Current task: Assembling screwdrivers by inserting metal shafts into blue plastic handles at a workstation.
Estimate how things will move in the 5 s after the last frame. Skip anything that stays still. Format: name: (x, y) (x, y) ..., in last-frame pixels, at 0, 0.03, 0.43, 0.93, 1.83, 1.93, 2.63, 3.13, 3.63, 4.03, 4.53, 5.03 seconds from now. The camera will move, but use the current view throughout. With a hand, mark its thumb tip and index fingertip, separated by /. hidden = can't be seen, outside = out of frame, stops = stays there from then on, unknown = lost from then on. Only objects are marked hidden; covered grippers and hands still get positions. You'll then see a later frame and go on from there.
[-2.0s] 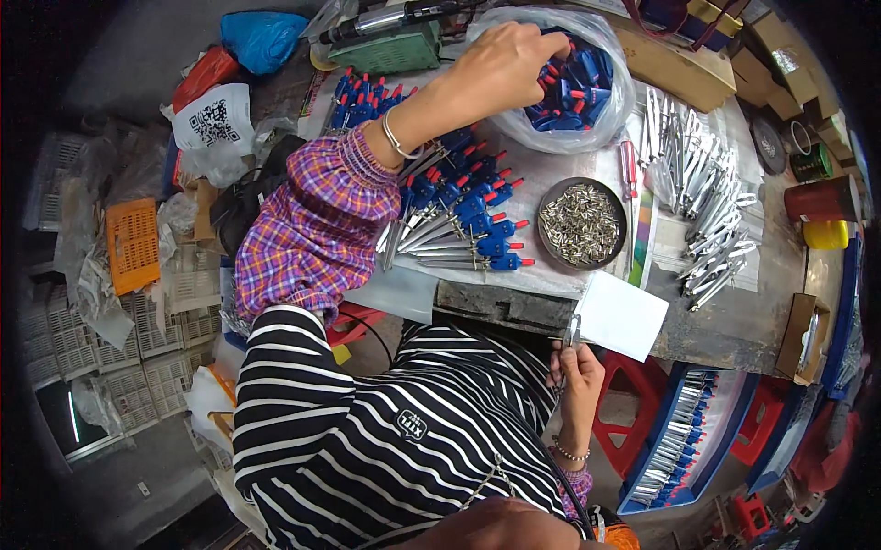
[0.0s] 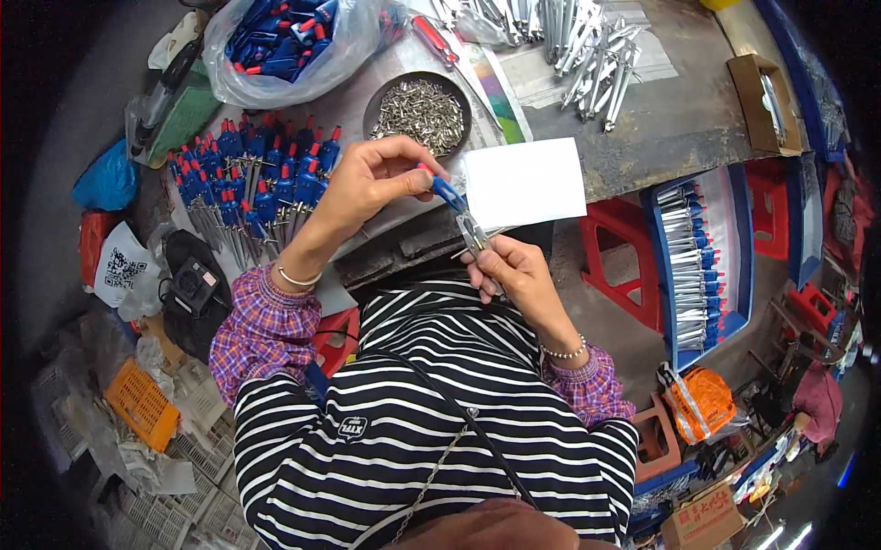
metal compass legs with crossbar: (476, 243) (473, 244) (493, 266) (484, 290) (460, 277) (464, 280) (479, 288) (476, 288) (465, 291) (469, 292) (477, 290) (478, 294)
blue plastic handle with red tip: (446, 191) (443, 193) (446, 251) (437, 301) (427, 289) (433, 291) (448, 256) (457, 267) (453, 272) (453, 278) (461, 278) (462, 280)
left hand: (432, 175)/(439, 167) (431, 176)/(439, 169) (454, 229)/(466, 214) (440, 286)/(462, 272) (430, 266)/(439, 259) (435, 267)/(446, 258) (443, 234)/(448, 230) (453, 255)/(465, 247) (438, 280)/(461, 258) (445, 290)/(460, 267) (453, 290)/(468, 267) (454, 290)/(467, 269)
right hand: (478, 253)/(461, 259) (477, 256)/(463, 263) (492, 283)/(490, 296) (490, 292)/(491, 311) (460, 288)/(450, 274) (465, 290)/(454, 286) (477, 297)/(466, 302) (474, 293)/(463, 301) (467, 296)/(454, 304) (470, 298)/(461, 309) (476, 295)/(467, 305) (480, 298)/(470, 309)

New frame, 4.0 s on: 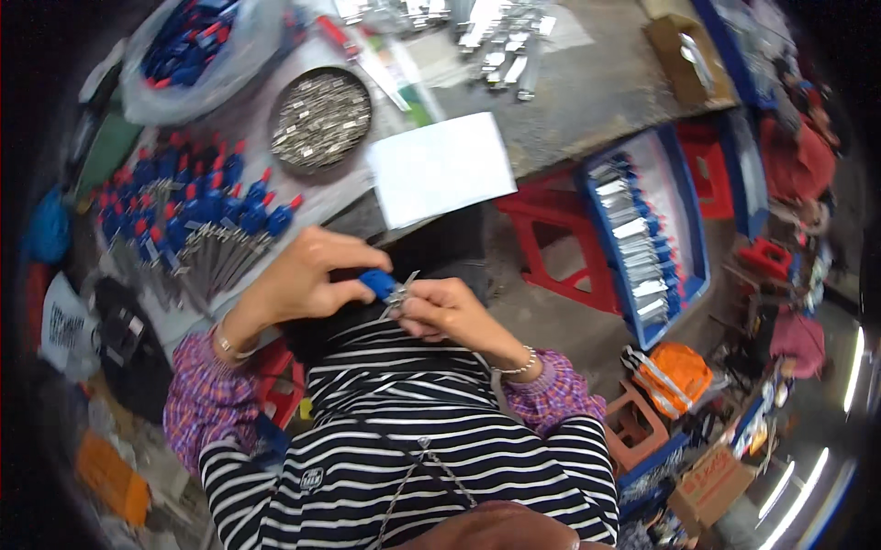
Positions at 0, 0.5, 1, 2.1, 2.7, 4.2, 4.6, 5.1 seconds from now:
metal compass legs with crossbar: (401, 298) (409, 295) (411, 298) (409, 296) (423, 280) (416, 281) (415, 283) (413, 289)
blue plastic handle with red tip: (377, 282) (387, 281) (389, 284) (389, 280) (406, 253) (401, 251) (400, 253) (395, 259)
left hand: (370, 297)/(383, 268) (380, 297)/(393, 268) (382, 298)/(392, 270) (375, 295)/(390, 268) (333, 138)/(331, 110) (379, 251)/(382, 245) (383, 266)/(386, 252) (383, 269)/(381, 259)
right hand: (402, 305)/(395, 319) (408, 299)/(400, 314) (413, 303)/(405, 318) (412, 307)/(403, 320) (420, 290)/(409, 294) (415, 291)/(396, 287) (414, 295)/(399, 293) (412, 302)/(401, 301)

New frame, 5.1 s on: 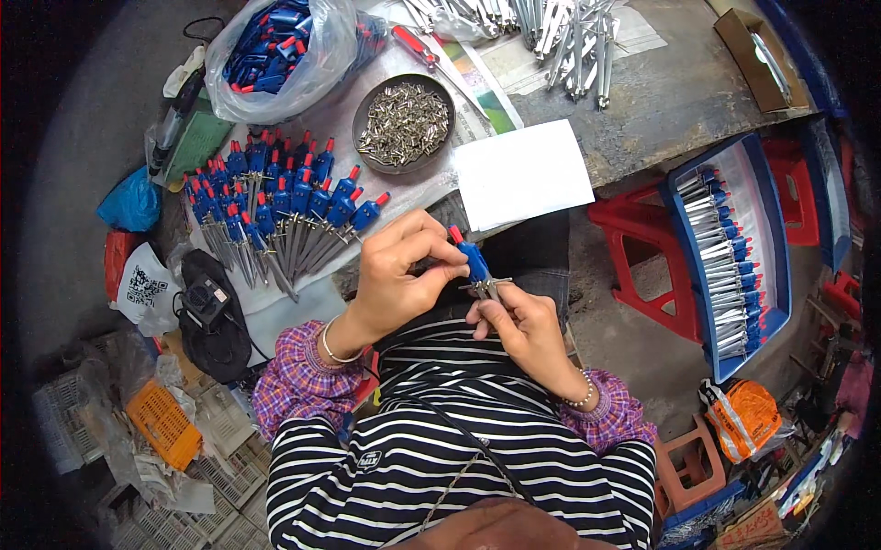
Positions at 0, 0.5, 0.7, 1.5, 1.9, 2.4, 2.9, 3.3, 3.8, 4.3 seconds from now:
left hand: (459, 268)/(457, 258) (456, 262)/(455, 253) (458, 263)/(455, 256) (461, 280)/(460, 238) (466, 287)/(467, 257) (384, 147)/(385, 118) (377, 135)/(377, 124) (384, 139)/(388, 129) (381, 151)/(386, 140) (443, 266)/(446, 258)

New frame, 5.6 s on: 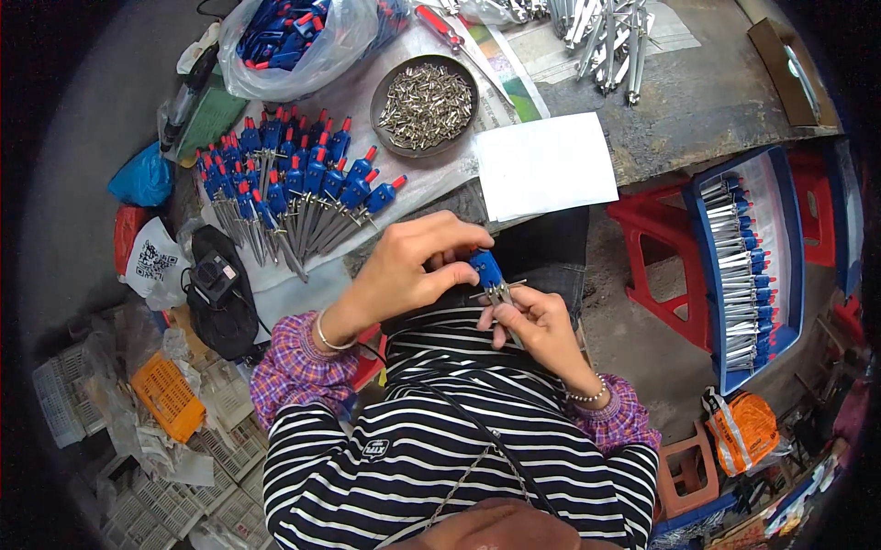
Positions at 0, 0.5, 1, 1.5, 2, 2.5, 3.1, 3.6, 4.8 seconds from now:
metal compass legs with crossbar: (500, 297) (495, 330) (499, 325) (509, 331) (505, 332) (503, 341) (505, 328) (564, 254) (540, 228)
blue plastic handle with red tip: (486, 267) (471, 320) (477, 312) (491, 315) (488, 316) (489, 326) (490, 310) (551, 220) (531, 211)
red-handled screwdriver: (460, 45) (460, 45) (460, 45) (460, 45) (460, 45) (460, 45) (460, 45) (467, 42) (477, 171)
left hand: (472, 274)/(477, 245) (452, 334)/(467, 306) (459, 326)/(471, 300) (482, 332)/(480, 305) (479, 332)/(477, 307) (479, 335)/(476, 317) (481, 324)/(486, 302) (430, 41)/(464, 22) (529, 205)/(538, 184)
right hand: (498, 306)/(486, 306) (498, 335)/(488, 348) (498, 327)/(486, 332) (495, 311)/(485, 324) (494, 314)/(484, 325) (494, 326)/(482, 334) (498, 314)/(486, 311) (558, 257)/(543, 243) (535, 232)/(525, 246)

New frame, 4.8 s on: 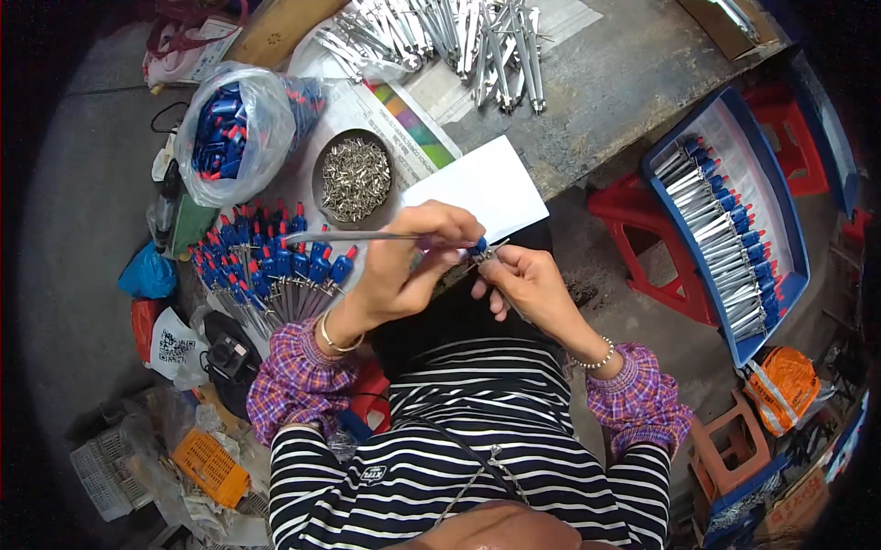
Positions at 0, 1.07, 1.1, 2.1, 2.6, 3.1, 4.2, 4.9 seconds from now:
metal compass legs with crossbar: (490, 260) (506, 265) (506, 264) (414, 305) (187, 266) (216, 270) (226, 273) (225, 270)
blue plastic handle with red tip: (478, 246) (484, 232) (485, 231) (388, 276) (160, 248) (201, 249) (214, 246) (214, 243)
red-handled screwdriver: (392, 236) (372, 106) (374, 105) (373, 115) stops
left hand: (453, 250)/(450, 231) (349, 112)/(370, 99) (349, 109)/(370, 97) (391, 308)/(391, 285) (169, 254)/(166, 239) (205, 256)/(206, 261) (214, 258)/(209, 256) (212, 258)/(212, 253)
right hand: (485, 265)/(481, 280) (497, 262)/(487, 264) (497, 262)/(487, 263) (416, 315)/(405, 258) (428, 327)/(416, 309) (450, 314)/(440, 302) stops

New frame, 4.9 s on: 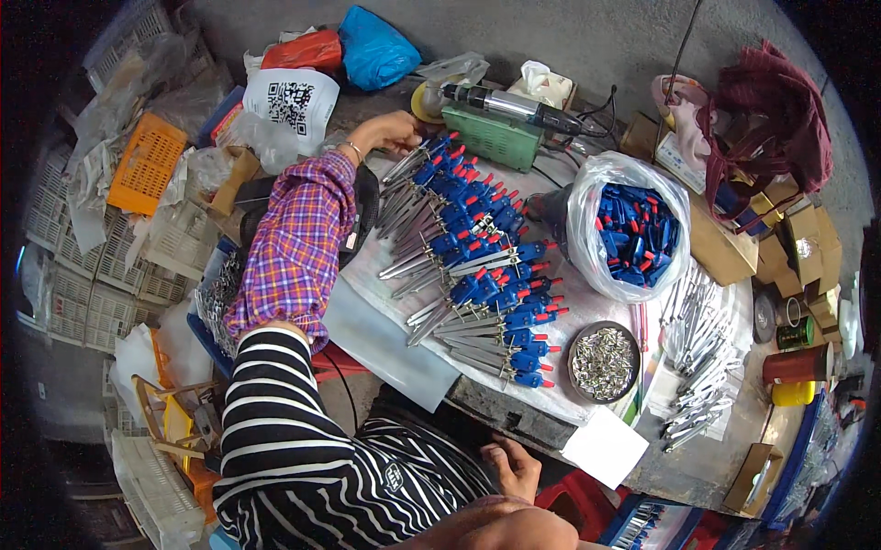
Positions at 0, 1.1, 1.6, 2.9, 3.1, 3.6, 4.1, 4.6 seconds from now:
metal compass legs with crossbar: hidden hidden hidden (603, 477) (550, 464) (533, 466) (543, 476) (582, 471)
left hand: (418, 143)/(423, 141) (442, 100)/(442, 109) (486, 142)/(503, 127) (567, 347)/(591, 343) (566, 424)/(590, 422) (545, 449)/(560, 449) (559, 456)/(571, 454) (635, 314)/(650, 332)
right hand: (496, 450)/(494, 439) (488, 446)/(484, 445) (499, 471)/(501, 457) (602, 477)/(597, 465) (549, 467)/(543, 454) (528, 467)/(524, 456) (539, 475)/(524, 465) (578, 481)/(576, 481)

